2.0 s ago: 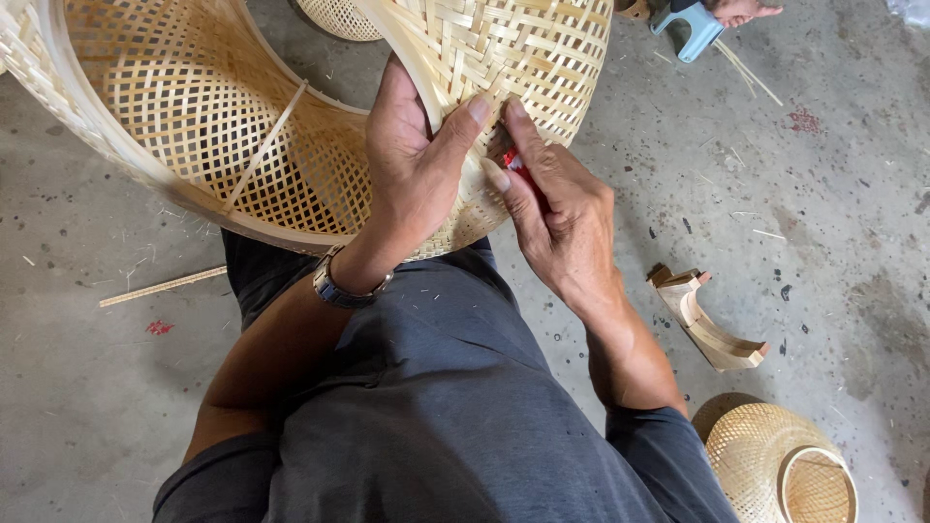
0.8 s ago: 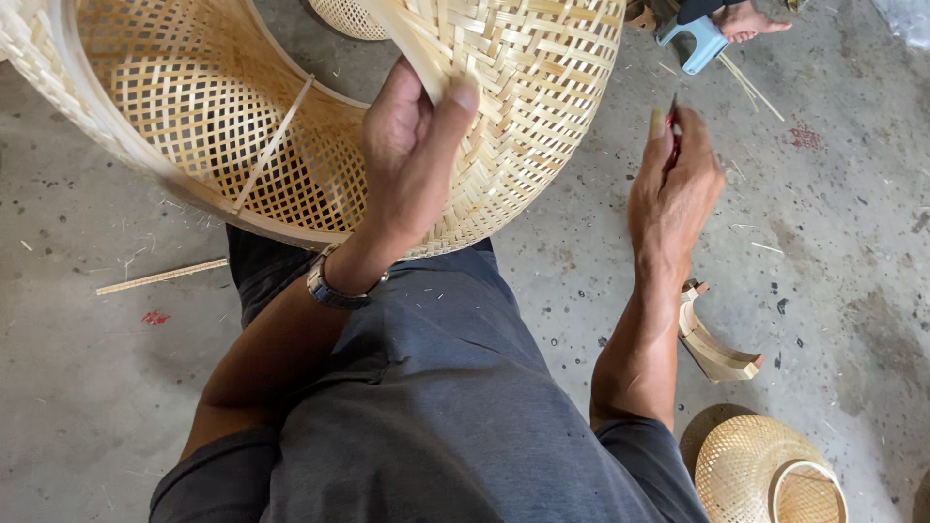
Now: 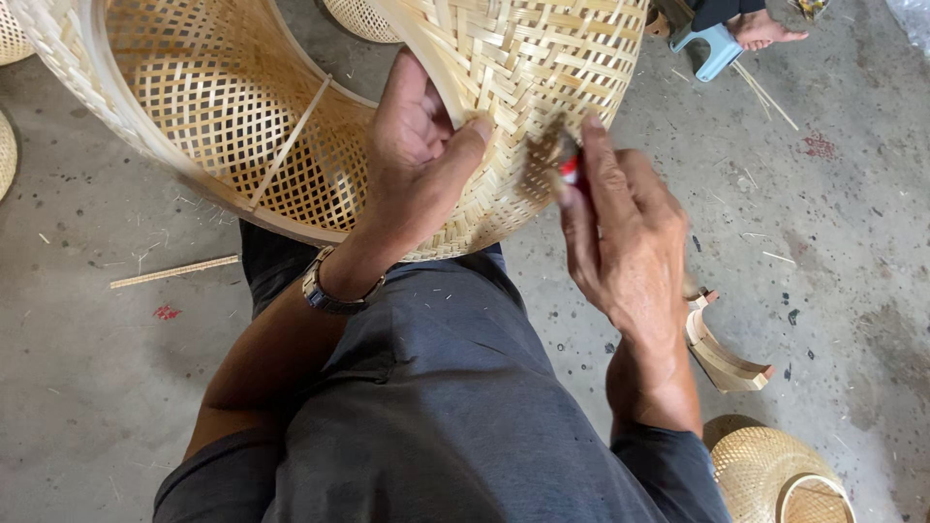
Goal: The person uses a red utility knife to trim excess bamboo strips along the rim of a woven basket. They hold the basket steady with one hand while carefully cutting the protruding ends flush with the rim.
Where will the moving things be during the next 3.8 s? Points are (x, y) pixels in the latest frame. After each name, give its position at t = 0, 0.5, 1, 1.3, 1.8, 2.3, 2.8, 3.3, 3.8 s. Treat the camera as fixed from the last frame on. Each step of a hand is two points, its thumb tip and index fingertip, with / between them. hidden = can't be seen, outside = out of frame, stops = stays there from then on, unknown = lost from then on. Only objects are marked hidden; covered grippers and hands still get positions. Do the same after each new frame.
red utility knife: (570, 170) (535, 142) (530, 140) (532, 137) (527, 153) (535, 169) (528, 146) (530, 147) (535, 164)
left hand: (480, 118)/(468, 49) (487, 122)/(477, 61) (489, 124)/(474, 65) (489, 128)/(478, 67) (479, 128)/(467, 54) (480, 123)/(458, 67) (485, 124)/(465, 74) (486, 124)/(465, 64) (479, 128)/(456, 66)
right hand: (558, 179)/(586, 119) (523, 168)/(551, 124) (522, 163)/(540, 137) (532, 156)/(542, 145) (530, 175)/(546, 152) (534, 187)/(540, 164) (531, 166)/(543, 152) (536, 165)/(547, 157) (534, 179)/(544, 164)

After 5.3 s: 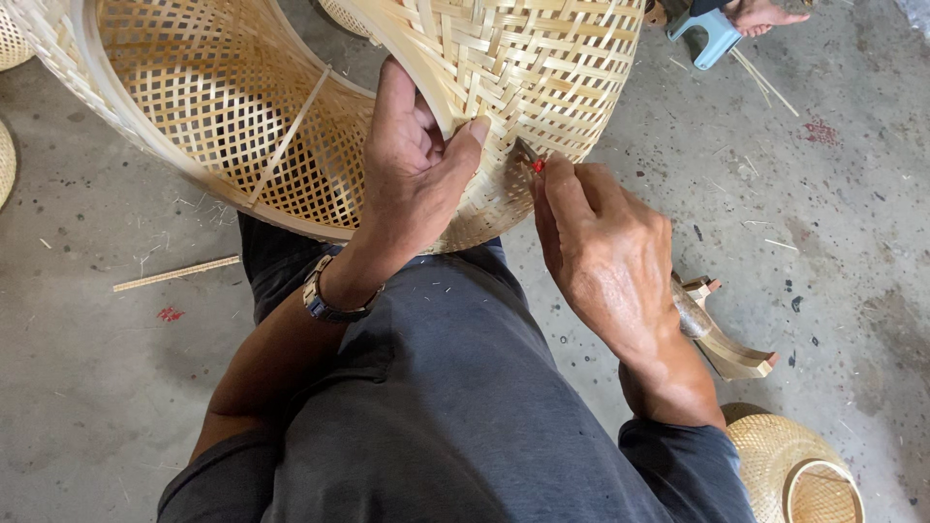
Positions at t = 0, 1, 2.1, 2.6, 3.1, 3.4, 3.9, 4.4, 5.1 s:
red utility knife: (538, 166) (553, 168) (549, 175) (536, 165) (538, 153) (532, 154) (539, 163) (559, 167) (552, 159)
left hand: (481, 124)/(453, 62) (495, 133)/(467, 69) (495, 134)/(461, 66) (499, 142)/(470, 80) (497, 136)/(465, 65) (490, 138)/(459, 66) (486, 139)/(448, 65) (499, 108)/(479, 80) (508, 115)/(482, 69)
right hand: (536, 188)/(551, 162) (549, 181)/(565, 172) (544, 183)/(554, 174) (533, 182)/(547, 159) (552, 167)/(555, 169) (531, 170)/(543, 141) (536, 171)/(544, 161) (557, 180)/(563, 155) (549, 174)/(553, 156)

